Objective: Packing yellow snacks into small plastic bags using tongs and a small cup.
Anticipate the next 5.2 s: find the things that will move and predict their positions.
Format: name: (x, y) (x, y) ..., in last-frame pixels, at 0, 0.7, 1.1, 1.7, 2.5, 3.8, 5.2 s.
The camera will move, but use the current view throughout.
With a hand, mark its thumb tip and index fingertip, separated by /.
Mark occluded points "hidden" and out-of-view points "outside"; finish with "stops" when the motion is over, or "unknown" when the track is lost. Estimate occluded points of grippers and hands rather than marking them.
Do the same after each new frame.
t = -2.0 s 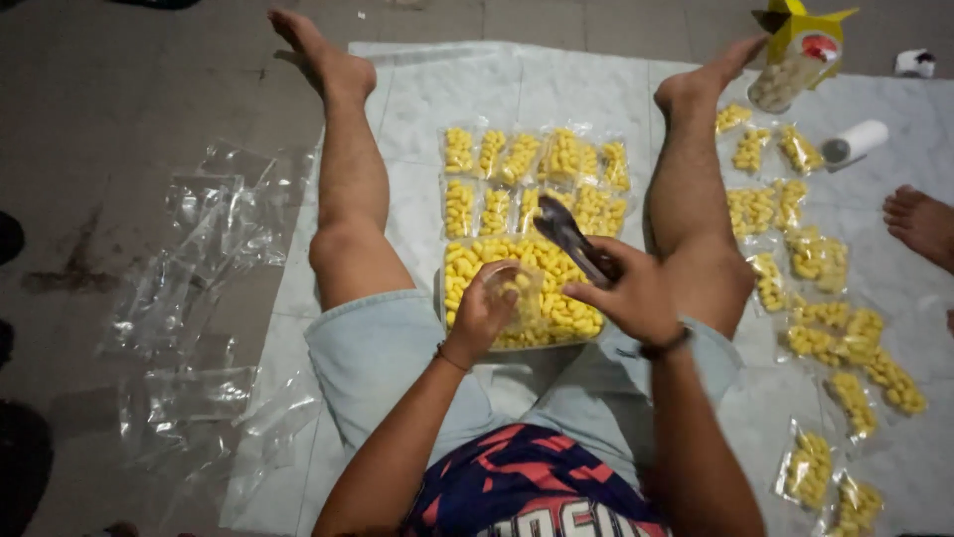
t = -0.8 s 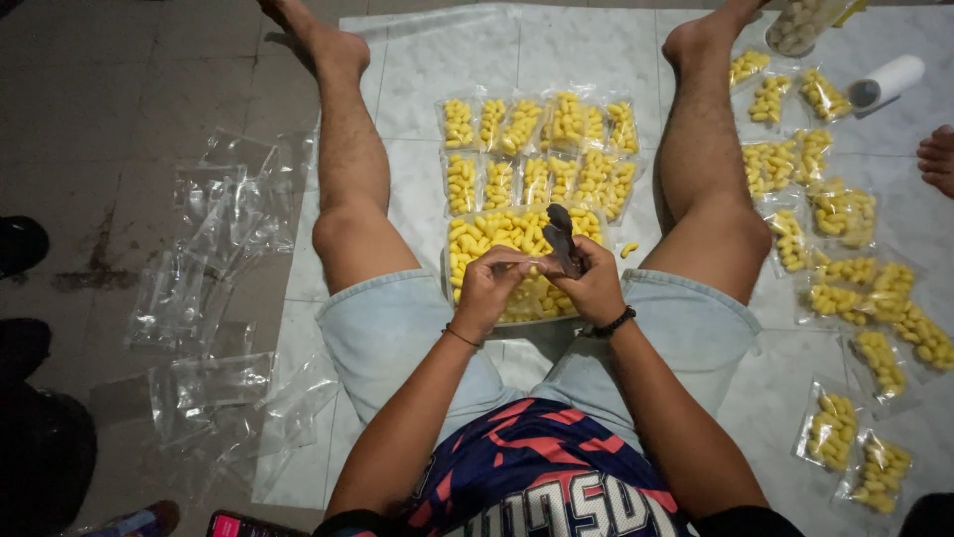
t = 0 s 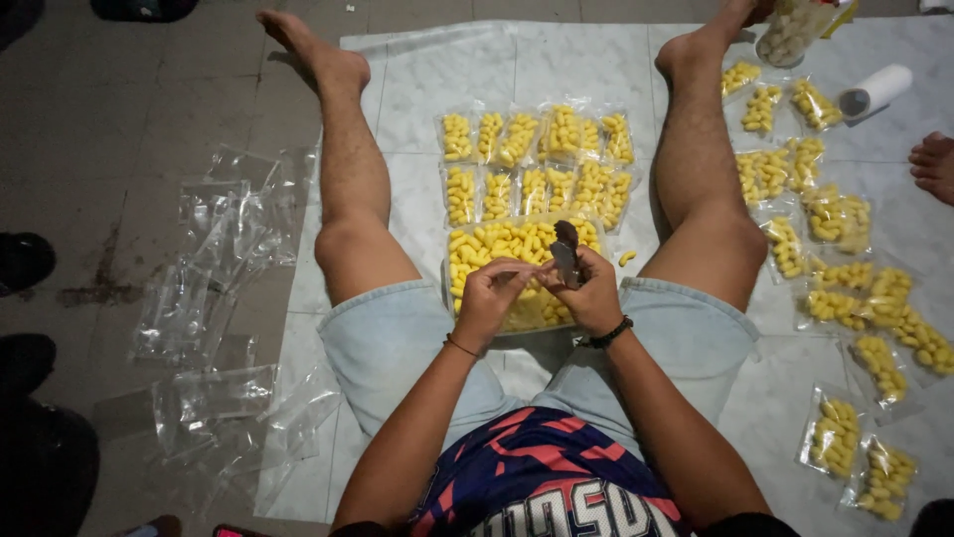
metal tongs: (566, 254) (579, 240) (567, 247) (576, 230) (534, 247) (565, 232) (579, 152)
small plastic bag filled with yellow snacks: (529, 294) (529, 289) (528, 294) (531, 287) (495, 247) (504, 249) (544, 179)
left hand: (530, 271)/(533, 270) (512, 256)/(527, 265) (523, 272)/(528, 270) (535, 283)/(526, 273) (513, 261)/(495, 263) (512, 266)/(496, 271) (493, 255)/(504, 254)
right hand: (535, 272)/(551, 268) (539, 267)/(555, 257) (534, 275)/(549, 264) (547, 264)/(561, 250) (516, 291)/(531, 270) (537, 269)/(549, 264) (572, 191)/(583, 180)

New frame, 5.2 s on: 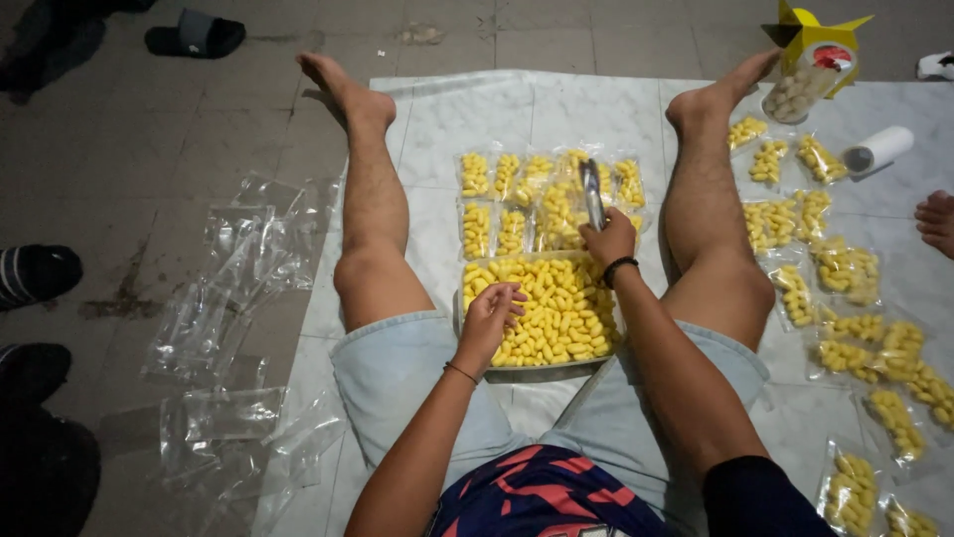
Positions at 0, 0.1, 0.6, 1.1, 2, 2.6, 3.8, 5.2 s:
metal tongs: (593, 195) (584, 200) (624, 221) (629, 239) (626, 242) (623, 243) (629, 244) (621, 252)
left hand: (508, 288)/(519, 287) (509, 289)/(519, 288) (510, 291)/(520, 290) (505, 290)/(520, 289) (519, 312)/(510, 282) (460, 292)/(460, 275) (362, 275)/(363, 264) (424, 256)/(421, 230)
right hand: (586, 231)/(596, 222) (585, 236)/(595, 223) (605, 252)/(618, 255) (609, 269)/(615, 268) (607, 271)/(614, 271) (605, 271)/(612, 271) (609, 272)/(615, 270) (594, 277)/(597, 281)

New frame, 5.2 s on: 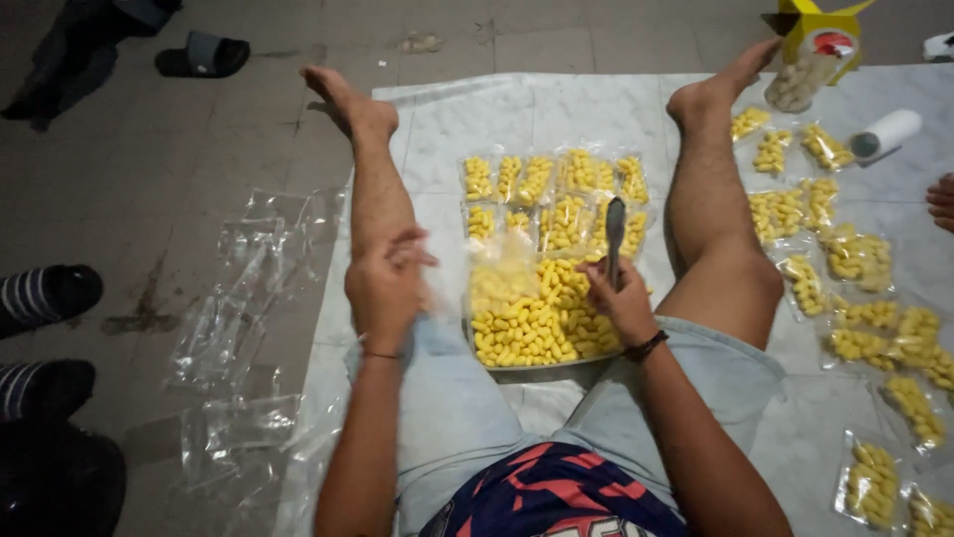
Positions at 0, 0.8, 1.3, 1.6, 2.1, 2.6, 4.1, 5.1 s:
metal tongs: (614, 242) (573, 261) (568, 261) (559, 304) (573, 323) (570, 322) (549, 317) (525, 311)
small clear plastic bag: (474, 276) (524, 297) (507, 301) (504, 296) (516, 304) (537, 330) (540, 353) (516, 314)
left hand: (419, 255)/(414, 229) (547, 315)/(517, 247) (529, 301)/(509, 271) (522, 292)/(505, 268) (535, 305)/(520, 275) (566, 331)/(551, 297) (553, 355)/(561, 330) (548, 339)/(515, 266)
right hand: (589, 267)/(592, 271) (547, 302)/(564, 295) (576, 289)/(572, 273) (577, 334)/(581, 299) (590, 348)/(597, 322) (560, 337)/(566, 300) (549, 325)/(553, 292) (531, 353)/(538, 283)

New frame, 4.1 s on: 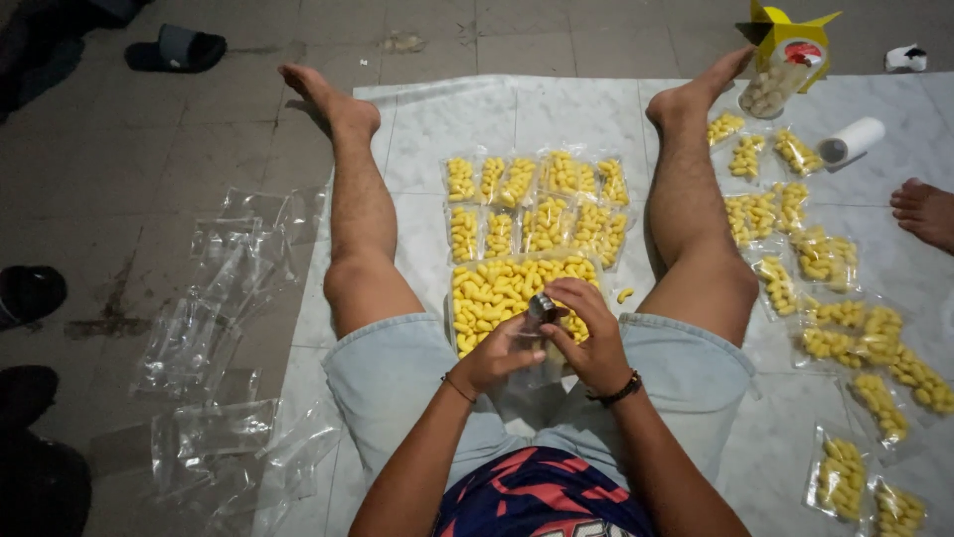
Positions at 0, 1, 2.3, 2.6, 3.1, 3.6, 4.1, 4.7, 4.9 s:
metal tongs: (538, 316) (515, 310) (615, 317) (616, 292) (569, 286) (562, 304) (546, 317) (511, 281) (541, 301)
small clear plastic bag: (529, 352) (505, 313) (507, 326) (502, 321) (471, 311) stops
left hand: (542, 354)/(550, 330) (537, 338)/(505, 265) (537, 329)/(518, 308) (526, 316)/(511, 304) (451, 275)/(446, 268) (456, 276)/(448, 268) (444, 276)/(435, 268) stops
right hand: (539, 324)/(543, 291) (520, 352)/(528, 282) (675, 311)/(675, 292) (652, 276)/(640, 285) (622, 281)/(623, 294) (575, 309)/(593, 295) (557, 347)/(567, 316) (524, 295)/(532, 277) (554, 317)/(560, 300)

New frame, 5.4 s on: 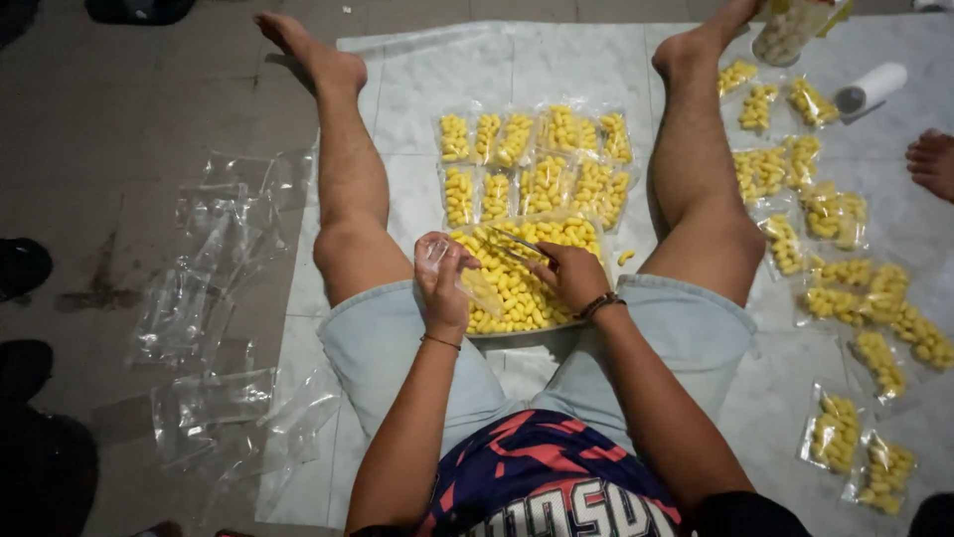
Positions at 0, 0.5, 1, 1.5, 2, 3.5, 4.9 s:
metal tongs: (516, 248) (536, 268) (565, 261) (552, 256) (561, 244) (539, 272) (573, 255)
small clear plastic bag: (465, 277) (469, 279) (467, 280) (490, 274) (492, 274) (497, 277) (487, 275)
left hand: (452, 245)/(442, 237) (458, 245)/(446, 237) (459, 244)/(447, 236) (514, 268)/(496, 248) (516, 273)/(498, 251) (518, 282)/(503, 254) (509, 272)/(491, 248)
right hand: (533, 266)/(540, 248) (548, 282)/(557, 261) (571, 280)/(583, 257) (556, 271)/(567, 252) (569, 264)/(570, 245) (558, 294)/(553, 268) (574, 278)/(588, 257)

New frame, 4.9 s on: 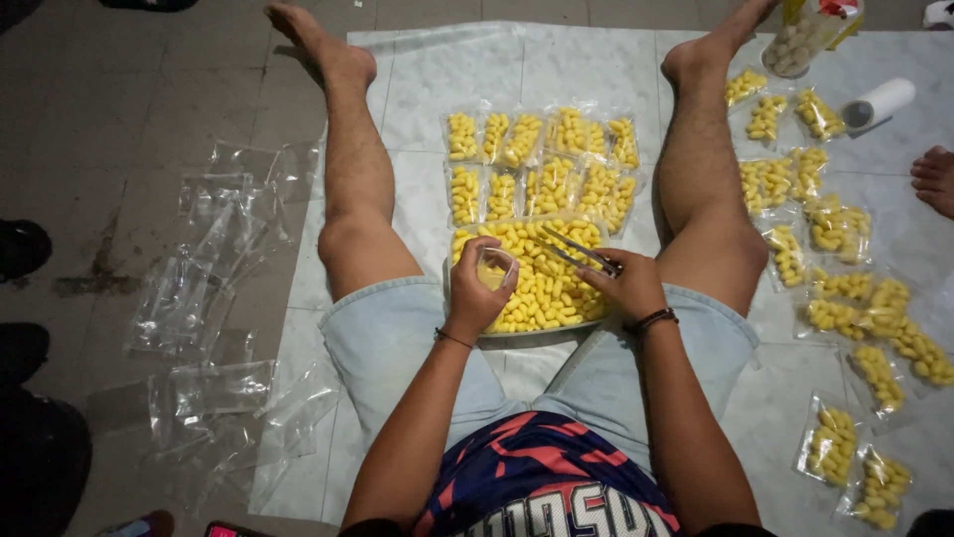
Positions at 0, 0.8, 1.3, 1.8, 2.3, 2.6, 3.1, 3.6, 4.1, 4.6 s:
metal tongs: (580, 252) (579, 247) (549, 267) (592, 185) (572, 203) (575, 202) (581, 202) (600, 202) stops
small clear plastic bag: (493, 270) (496, 271) (501, 270) (498, 270) (496, 268) (494, 267) (482, 261) (487, 267) (474, 273) (471, 270)
left hand: (516, 268)/(498, 244) (520, 270)/(503, 247) (522, 273)/(508, 249) (520, 271)/(504, 248) (518, 269)/(502, 246) (517, 268)/(501, 245) (505, 257)/(488, 239) (511, 265)/(493, 248) (491, 251)/(477, 238) (484, 242)/(469, 218)
right hand: (580, 276)/(595, 255) (583, 267)/(591, 253) (567, 291)/(565, 265) (593, 215)/(603, 202) (578, 226)/(591, 213) (579, 223)/(596, 216) (591, 234)/(603, 214) (604, 235)/(618, 218) stops

